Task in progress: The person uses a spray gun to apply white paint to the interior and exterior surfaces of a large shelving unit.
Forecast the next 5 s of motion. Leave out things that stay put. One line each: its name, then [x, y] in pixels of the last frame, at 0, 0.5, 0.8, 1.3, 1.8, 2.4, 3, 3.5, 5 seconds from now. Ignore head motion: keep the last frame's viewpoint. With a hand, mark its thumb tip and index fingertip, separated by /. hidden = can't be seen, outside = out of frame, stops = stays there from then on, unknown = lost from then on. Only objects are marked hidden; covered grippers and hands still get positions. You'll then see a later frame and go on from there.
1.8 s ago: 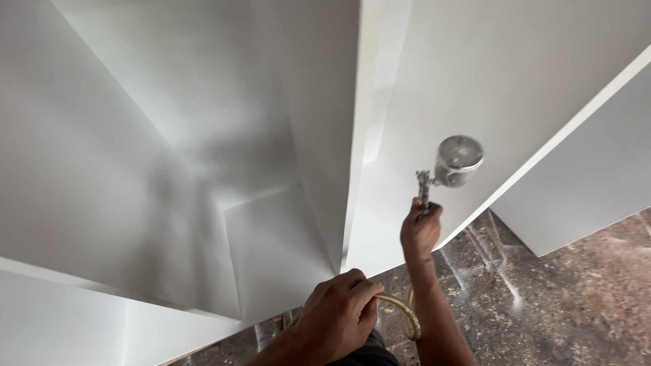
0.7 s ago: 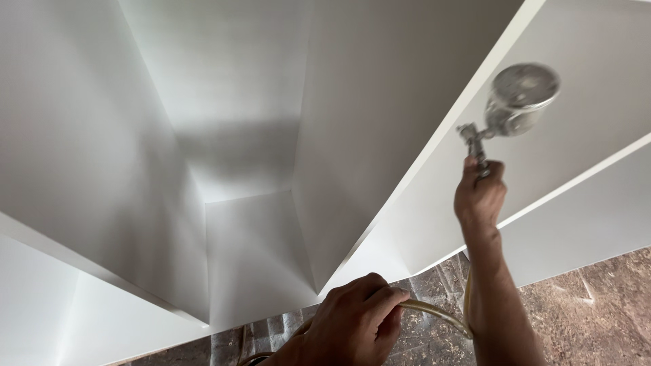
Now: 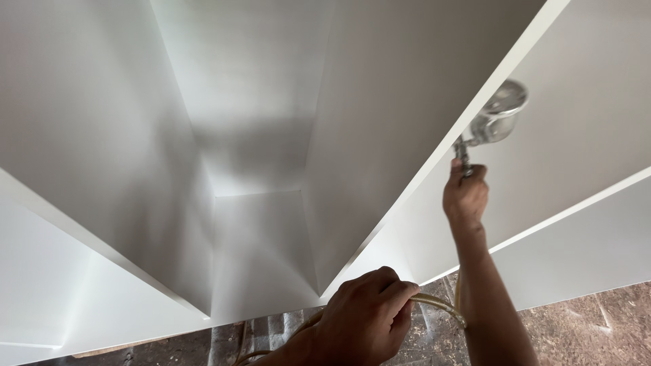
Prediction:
metal spray gun with paint cup: [486, 127] [529, 87] [487, 110] [590, 87] [561, 71] [521, 54] [451, 56] [483, 52] [420, 71]
yellow air hose: [442, 305] [436, 293] [434, 298] [440, 295] [437, 285] [434, 277] [434, 281] [438, 280] [451, 283]
left hand: [409, 309]/[416, 294] [415, 307]/[417, 291] [414, 307]/[415, 292] [414, 302]/[416, 287] [410, 294]/[411, 283] [408, 288]/[409, 274] [411, 288]/[411, 277] [416, 289]/[416, 276] [426, 281]/[428, 270]
right hand: [455, 161]/[465, 174] [480, 123]/[483, 133] [453, 141]/[456, 150] [526, 127]/[513, 131] [511, 109]/[490, 117] [476, 96]/[460, 101] [428, 103]/[416, 114] [451, 91]/[438, 101] [407, 119]/[401, 128]

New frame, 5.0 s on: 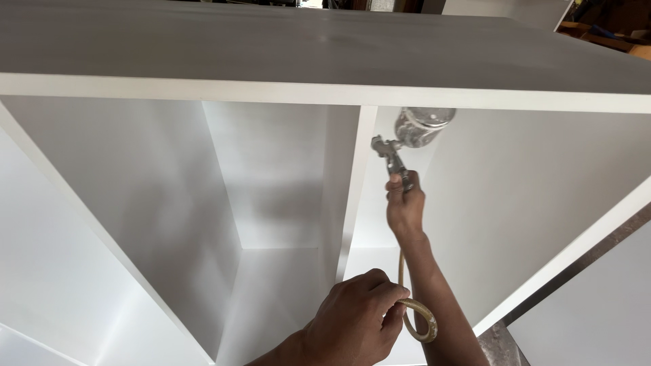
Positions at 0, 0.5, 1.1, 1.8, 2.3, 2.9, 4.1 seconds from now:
metal spray gun with paint cup: [407, 134] [448, 175] [529, 182] [501, 246] outside [506, 334] [471, 295]
yellow air hose: [425, 315] [419, 323] [418, 340] outside outside outside outside
left hand: [402, 312]/[404, 302] [395, 317]/[399, 308] [392, 333]/[398, 317] [376, 364]/[382, 347] outside outside outside
right hand: [397, 172]/[396, 181] [424, 202]/[426, 211] [485, 205]/[473, 215] [467, 278]/[461, 288] outside outside [455, 328]/[469, 338]

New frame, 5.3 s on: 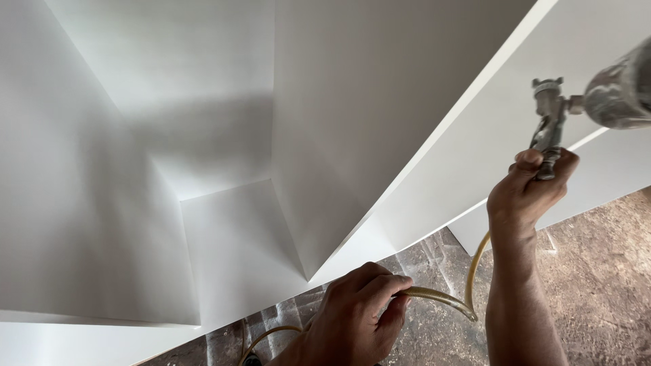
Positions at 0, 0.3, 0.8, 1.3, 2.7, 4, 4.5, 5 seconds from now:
metal spray gun with paint cup: [592, 104] [471, 120] [379, 215] [407, 161] hidden [645, 119] [488, 179] [619, 157]
yellow air hose: [448, 300] [431, 284] [396, 273] [413, 263] [399, 218] [448, 310] [448, 321] [479, 331]
left hand: [410, 304]/[410, 284] [402, 288]/[404, 275] [376, 277]/[373, 272] [392, 267]/[388, 259] [395, 219]/[389, 223] [401, 295]/[405, 282] [414, 306]/[413, 296] [428, 305]/[431, 293]
right hand: [541, 150]/[540, 151] [442, 158]/[450, 162] [373, 216]/[386, 218] [409, 157]/[410, 158] [378, 146]/[368, 141] [574, 161]/[583, 163] [464, 222]/[472, 226] [569, 207]/[571, 211]

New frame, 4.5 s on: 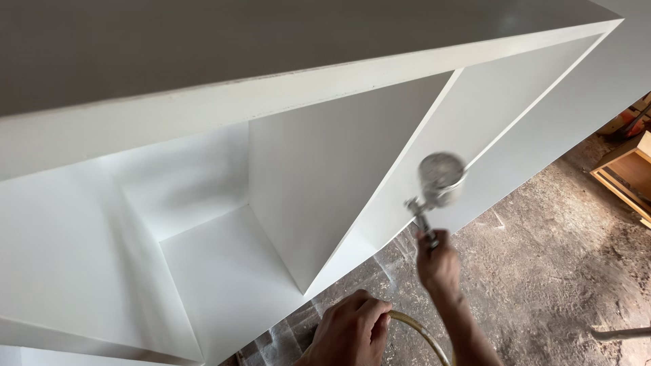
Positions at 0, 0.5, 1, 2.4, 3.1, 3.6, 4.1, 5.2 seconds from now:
metal spray gun with paint cup: [433, 193] [521, 162] [577, 164] [364, 233] [354, 184] [317, 245] [422, 135] [360, 166]
yellow air hose: [419, 327] [444, 330] [458, 348] [382, 359] [437, 321] [441, 317] [477, 307] [466, 304]
left hand: [388, 320]/[386, 311] [398, 316]/[400, 304] [397, 326]/[399, 311] outside/[357, 362] [415, 360]/[403, 356] [431, 351]/[422, 354] outside [456, 348]/[445, 348]
right hand: [422, 234]/[430, 236] [496, 208]/[500, 210] [541, 210]/[548, 220] [391, 267]/[371, 271] [393, 219]/[372, 221] [348, 265]/[348, 265] [464, 195]/[407, 189] [392, 204]/[359, 216]

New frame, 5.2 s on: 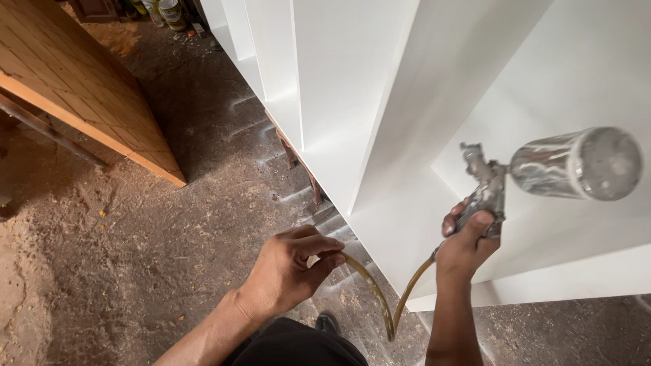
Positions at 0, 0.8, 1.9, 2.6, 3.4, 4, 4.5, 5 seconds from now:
metal spray gun with paint cup: [521, 171] [468, 185] [362, 239] [396, 215] [405, 200] [401, 198] [395, 206] [395, 204]
yellow air hose: [378, 295] [376, 286] [347, 307] [347, 275] [367, 268] stops
left hand: [336, 262]/[337, 252] [359, 268]/[349, 268] [350, 276]/[359, 281] [336, 231]/[333, 225] [348, 243]/[351, 236] [351, 243]/[352, 238] [352, 249]/[353, 245] [346, 243]/[341, 245]
right hand: [486, 216]/[463, 208] [443, 197]/[432, 207] [348, 290]/[347, 289] [385, 238]/[384, 250] [392, 229]/[388, 240] [385, 225]/[386, 236] [380, 230]/[382, 241] [386, 227]/[384, 240]

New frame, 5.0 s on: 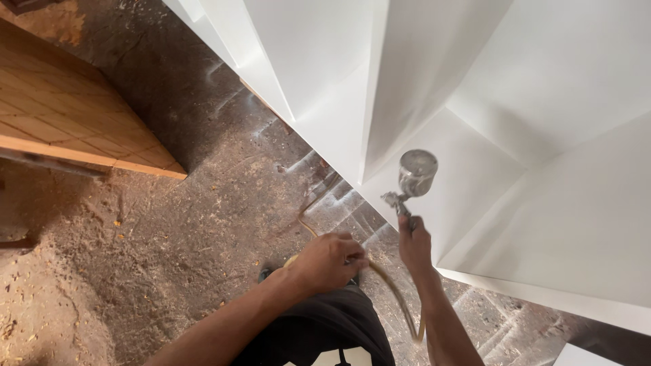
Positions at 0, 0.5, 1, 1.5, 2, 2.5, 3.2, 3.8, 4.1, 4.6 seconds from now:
metal spray gun with paint cup: [410, 187] [471, 138] [442, 153] [437, 150] [470, 128] [414, 171] [439, 144] [478, 119] [511, 95] [416, 167]
yellow air hose: [397, 295] [396, 241] [394, 250] [401, 246] [400, 235] [400, 257] [400, 246] [401, 234] [405, 221] [403, 253]
left hand: [366, 264]/[360, 264] [366, 234]/[363, 232] [371, 234]/[367, 232] [369, 225]/[363, 227] [369, 222]/[365, 220] [374, 232]/[367, 231] [367, 218]/[366, 216] [372, 220]/[370, 216] [371, 217]/[371, 209] [373, 225]/[370, 220]
right hand: [404, 217]/[403, 228] [450, 154]/[450, 167] [428, 176]/[429, 189] [428, 178]/[427, 189] [455, 147]/[453, 159] [410, 205]/[408, 213] [428, 174]/[424, 185] [458, 146]/[453, 157] [484, 118]/[479, 133] [413, 209]/[408, 215]

